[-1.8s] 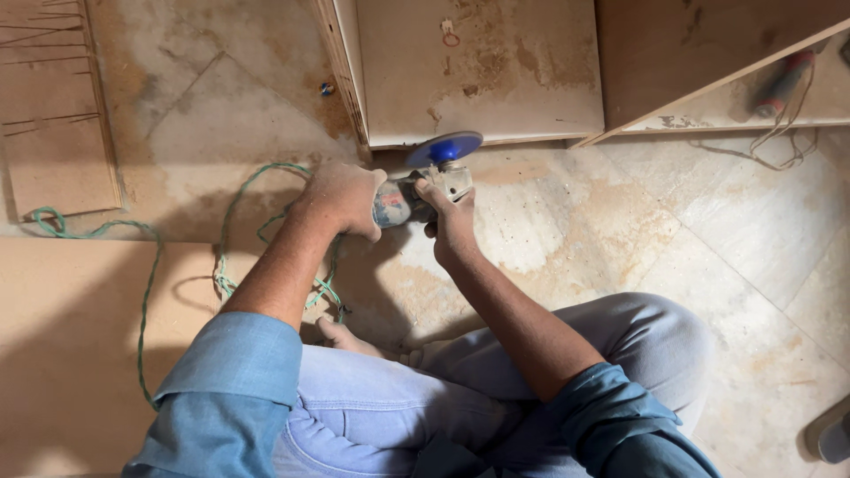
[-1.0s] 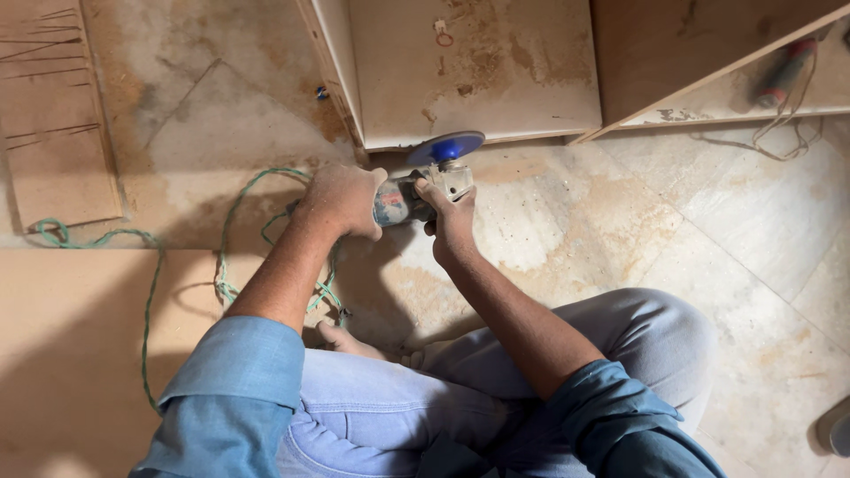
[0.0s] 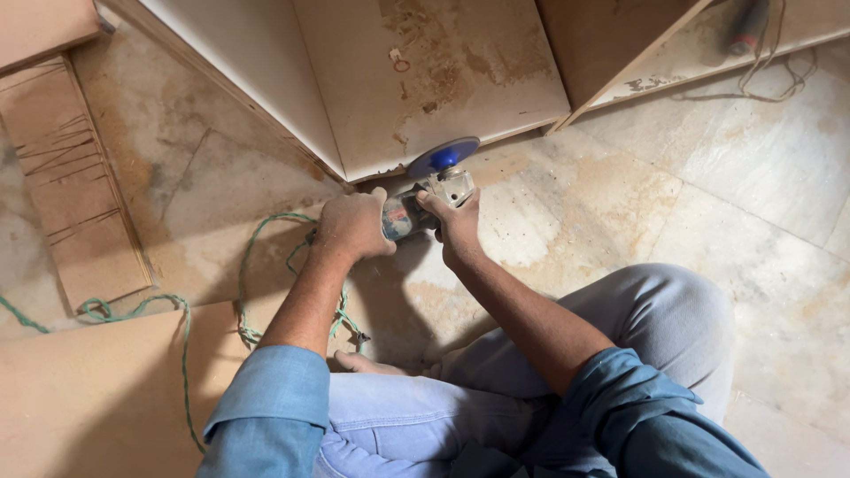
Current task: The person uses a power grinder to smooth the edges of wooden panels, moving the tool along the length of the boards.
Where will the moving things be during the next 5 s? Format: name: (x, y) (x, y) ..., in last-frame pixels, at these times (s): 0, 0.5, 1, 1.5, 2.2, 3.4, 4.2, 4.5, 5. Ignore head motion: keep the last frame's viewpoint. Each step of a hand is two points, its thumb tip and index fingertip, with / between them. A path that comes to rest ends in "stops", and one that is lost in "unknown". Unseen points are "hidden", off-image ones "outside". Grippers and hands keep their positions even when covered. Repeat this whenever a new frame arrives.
angle grinder with blue disc: (416, 207) (410, 208) (418, 203) (422, 203) (388, 219) (404, 218) (376, 221) (365, 225) (368, 225)
left hand: (387, 250)/(375, 211) (381, 254)/(370, 214) (393, 245)/(381, 210) (404, 248)/(387, 210) (359, 268)/(350, 225) (375, 262)/(365, 222) (347, 269)/(338, 227) (334, 272)/(328, 229) (335, 273)/(330, 230)
right hand: (421, 195)/(451, 185) (417, 198)/(445, 185) (427, 196)/(454, 180) (431, 194)/(459, 178) (394, 210)/(418, 193) (412, 206)/(439, 189) (381, 210)/(409, 197) (368, 213)/(400, 200) (373, 212)/(401, 201)

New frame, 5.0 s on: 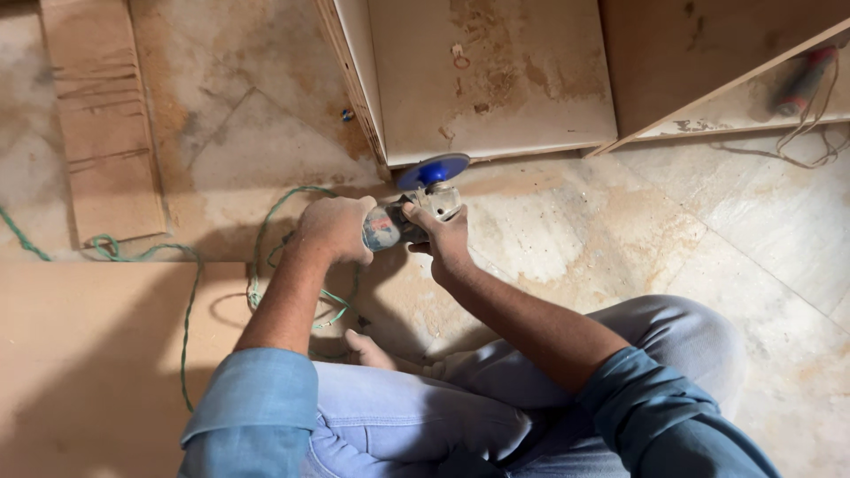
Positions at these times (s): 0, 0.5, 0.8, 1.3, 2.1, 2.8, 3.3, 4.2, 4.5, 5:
angle grinder with blue disc: (401, 219) (405, 221) (411, 216) (414, 217) (412, 216) (412, 214) (415, 216) (415, 219) (429, 211) (429, 212)
left hand: (363, 261)/(363, 218) (361, 261)/(363, 221) (367, 257)/(369, 216) (370, 257)/(372, 214) (368, 257)/(370, 216) (367, 257)/(369, 214) (370, 257)/(372, 214) (373, 261)/(375, 220) (385, 252)/(387, 210) (388, 251)/(390, 208)
right hand: (410, 206)/(435, 200) (412, 209)/(431, 204) (417, 205)/(436, 201) (420, 203)/(439, 202) (419, 205)/(429, 205) (417, 203)/(431, 199) (422, 205)/(432, 205) (422, 207)/(438, 205) (436, 201)/(454, 198) (437, 200)/(458, 196)

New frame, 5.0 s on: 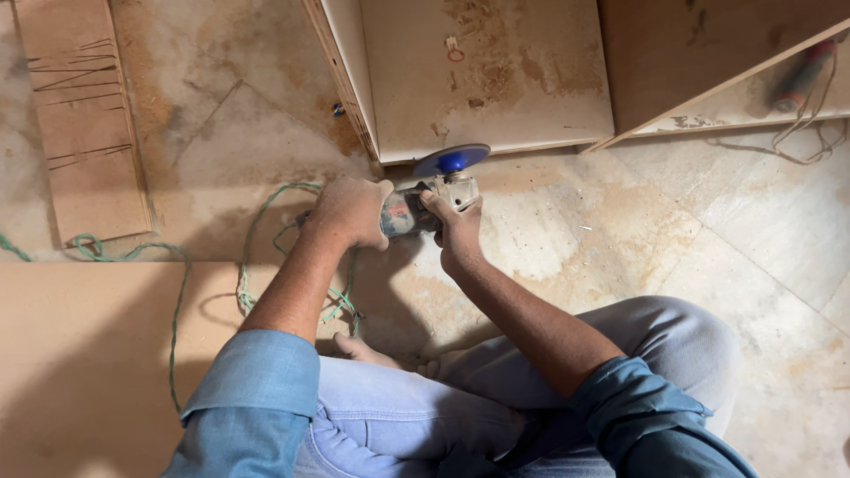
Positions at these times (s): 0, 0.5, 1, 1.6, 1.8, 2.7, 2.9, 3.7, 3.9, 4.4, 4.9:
angle grinder with blue disc: (418, 207) (426, 206) (411, 210) (389, 214) (394, 210) stops
left hand: (377, 247)/(379, 203) (382, 245)/(384, 200) (368, 251)/(368, 208) (342, 256)/(346, 214) (346, 253)/(350, 211) stops
right hand: (426, 196)/(448, 191) (433, 193)/(460, 188) (418, 197)/(439, 193) (396, 203)/(412, 199) (397, 201)/(410, 198) stops

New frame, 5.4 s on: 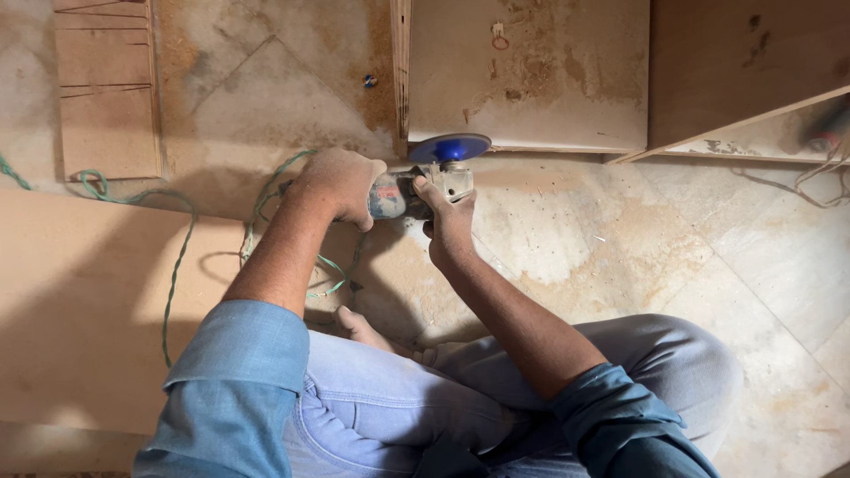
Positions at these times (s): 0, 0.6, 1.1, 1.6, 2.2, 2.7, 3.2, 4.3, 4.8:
angle grinder with blue disc: (410, 194) (409, 193) (400, 190) (411, 194) (391, 191) (396, 193) (396, 191) (415, 193) (425, 189)
left hand: (358, 229)/(366, 186) (355, 229)/(365, 187) (344, 226)/(355, 186) (355, 229)/(366, 186) (335, 229)/(345, 187) (339, 230)/(353, 189) (340, 229)/(350, 187) (361, 228)/(369, 186) (370, 221)/(380, 180)
right hand: (417, 181)/(432, 182) (417, 182)/(430, 183) (407, 179)/(420, 180) (418, 182)/(431, 180) (398, 179)/(409, 180) (403, 182)/(414, 179) (403, 180)/(416, 180) (421, 182)/(433, 181) (432, 179)/(449, 176)

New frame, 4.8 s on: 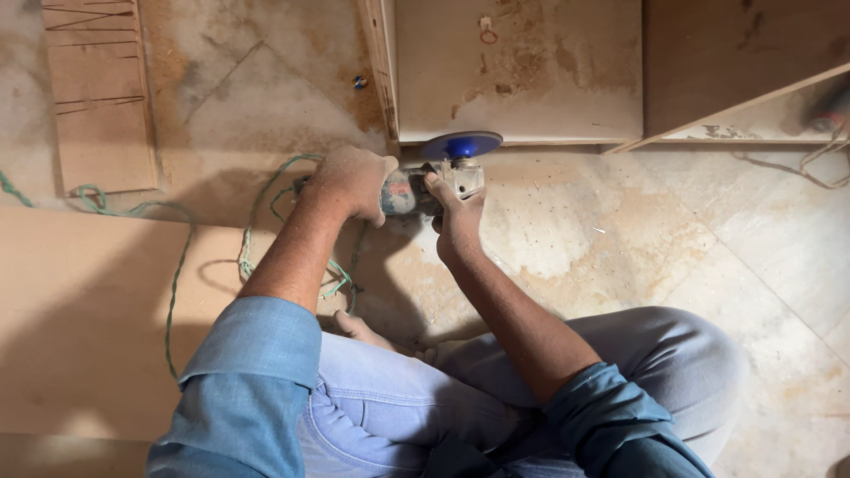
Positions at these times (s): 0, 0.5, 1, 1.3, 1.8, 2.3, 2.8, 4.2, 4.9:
angle grinder with blue disc: (422, 189) (417, 192) (439, 190) (433, 190) (387, 199) (388, 197) (369, 196) (375, 194) (387, 194)
left hand: (369, 224)/(377, 182) (366, 227)/(374, 185) (391, 221)/(397, 178) (384, 226)/(389, 183) (334, 235)/(343, 195) (334, 234)/(343, 193) (318, 236)/(325, 195) (323, 232)/(330, 190) (336, 231)/(345, 190)
right hand: (428, 178)/(445, 174) (424, 180)/(449, 179) (447, 178)/(474, 171) (440, 181)/(460, 174) (393, 187)/(417, 185) (393, 185)/(412, 183) (376, 185)/(408, 184) (378, 184)/(397, 180) (394, 183)/(416, 178)

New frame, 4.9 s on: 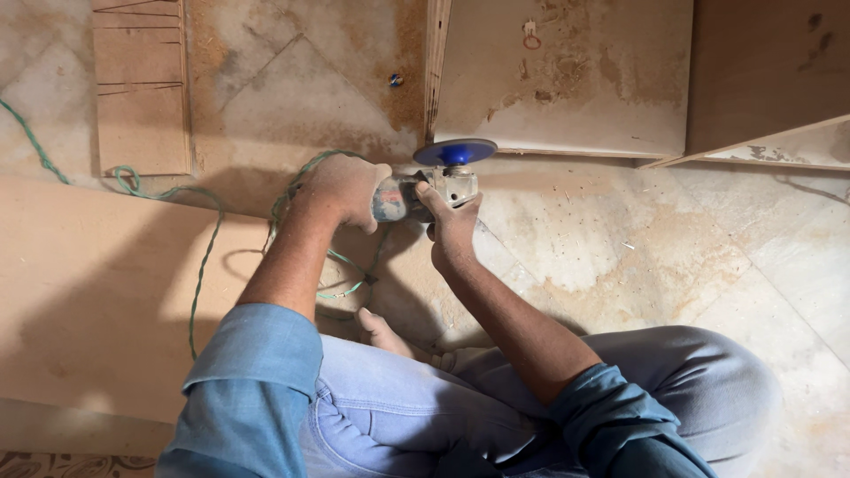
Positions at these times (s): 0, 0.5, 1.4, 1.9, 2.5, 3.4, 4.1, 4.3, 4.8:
angle grinder with blue disc: (413, 197) (412, 195) (430, 193) (414, 194) (427, 193) (404, 198) (395, 195) (387, 192) (376, 194)
left hand: (360, 231)/(371, 190) (358, 233)/(368, 192) (377, 227)/(387, 184) (360, 231)/(370, 190) (375, 227)/(383, 184) (352, 235)/(362, 194) (341, 231)/(351, 190) (335, 230)/(345, 188) (324, 232)/(332, 190)
right hand: (420, 185)/(443, 181) (419, 186)/(445, 183) (436, 184)/(463, 180) (419, 185)/(441, 179) (435, 183)/(454, 180) (411, 187)/(437, 183) (401, 184)/(425, 177) (394, 182)/(420, 176) (383, 184)/(410, 177)

